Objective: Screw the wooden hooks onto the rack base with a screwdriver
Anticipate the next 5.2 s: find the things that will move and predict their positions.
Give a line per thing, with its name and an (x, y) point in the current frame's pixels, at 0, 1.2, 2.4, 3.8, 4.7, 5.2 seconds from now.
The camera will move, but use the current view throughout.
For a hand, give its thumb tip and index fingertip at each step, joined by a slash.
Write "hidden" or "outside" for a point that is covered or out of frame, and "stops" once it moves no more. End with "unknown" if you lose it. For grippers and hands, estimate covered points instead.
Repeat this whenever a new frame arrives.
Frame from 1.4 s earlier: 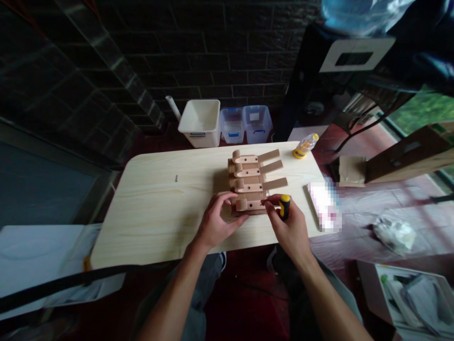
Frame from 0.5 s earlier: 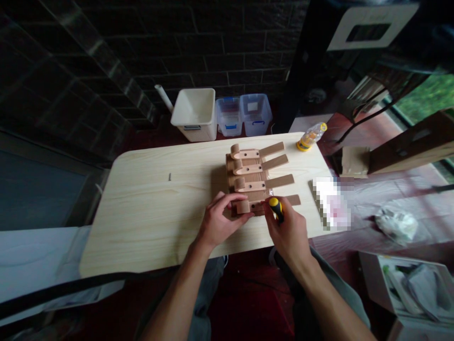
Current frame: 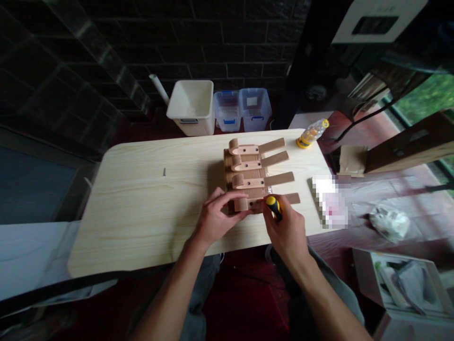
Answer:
yellow and black screwdriver: (274, 207) (271, 207) (265, 212) (259, 220) (258, 222) (263, 220)
right hand: (265, 206)/(264, 202) (266, 208)/(263, 203) (258, 209)/(253, 206) (261, 217)/(248, 210) (264, 218)/(246, 208) (264, 216)/(253, 201)

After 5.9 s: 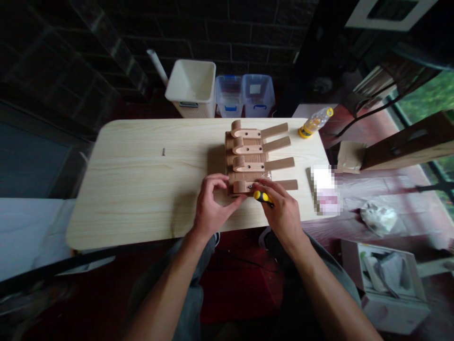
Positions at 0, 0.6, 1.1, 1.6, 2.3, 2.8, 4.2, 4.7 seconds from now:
yellow and black screwdriver: (262, 197) (261, 196) (262, 195) (261, 195) (261, 194) (261, 196) (279, 181) (268, 186)
left hand: (243, 195)/(229, 188) (248, 198)/(246, 182) (250, 189)/(251, 180) (247, 189)/(253, 180) (248, 190)/(251, 183) stops
right hand: (262, 197)/(252, 186) (260, 196)/(251, 186) (261, 196)/(251, 185) (262, 196)/(251, 185) (260, 196)/(251, 185) (260, 196)/(251, 186) (262, 174)/(261, 181) (247, 181)/(251, 188)

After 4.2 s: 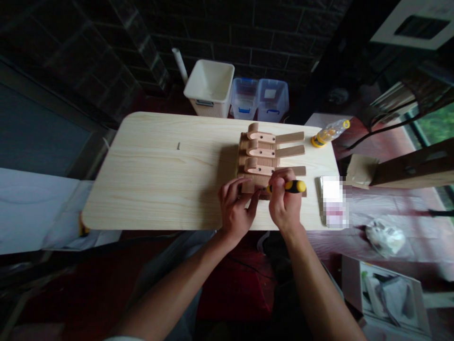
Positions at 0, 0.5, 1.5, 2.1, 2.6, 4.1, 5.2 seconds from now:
yellow and black screwdriver: (291, 187) (280, 191) (280, 188) (279, 187) (275, 184) (276, 181) (272, 189)
right hand: (275, 178)/(273, 185) (260, 183)/(263, 190) (261, 178)/(264, 191) (259, 178)/(262, 190) (261, 185)/(255, 168) (290, 187)/(272, 170) (269, 200)/(258, 180)

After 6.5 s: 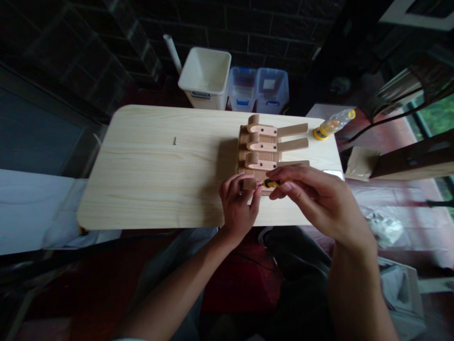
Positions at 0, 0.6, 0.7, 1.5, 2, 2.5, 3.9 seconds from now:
right hand: (280, 192)/(267, 183) (265, 196)/(262, 188) (268, 192)/(265, 184) (271, 188)/(265, 174) (277, 192)/(262, 161) (286, 193)/(267, 174) (280, 195)/(270, 182)

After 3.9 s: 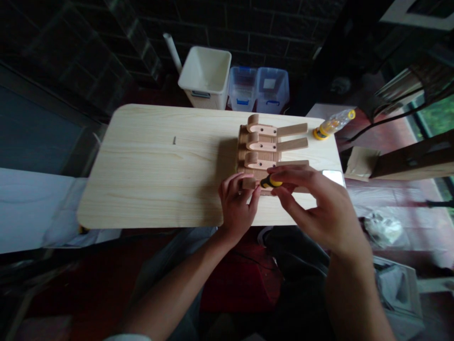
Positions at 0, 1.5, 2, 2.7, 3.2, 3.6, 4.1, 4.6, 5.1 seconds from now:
right hand: (279, 195)/(269, 182) (274, 195)/(272, 191) (273, 195)/(266, 189) (271, 201)/(266, 200) (268, 201)/(263, 193) (269, 196)/(265, 193) (267, 198)/(263, 187) (267, 197)/(264, 187) (266, 195)/(259, 178)

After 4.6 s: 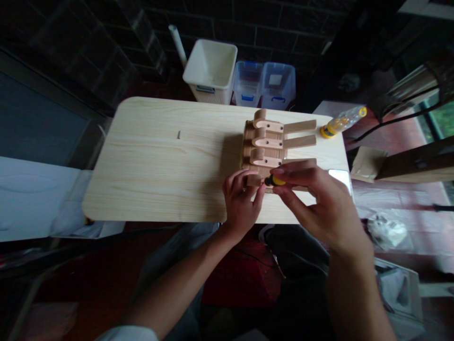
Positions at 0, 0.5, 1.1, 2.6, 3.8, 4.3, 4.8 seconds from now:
right hand: (275, 195)/(273, 183) (273, 192)/(267, 174) (274, 189)/(272, 179) (275, 189)/(271, 177) (275, 188)/(267, 172) (273, 189)/(259, 173) (269, 194)/(261, 182)

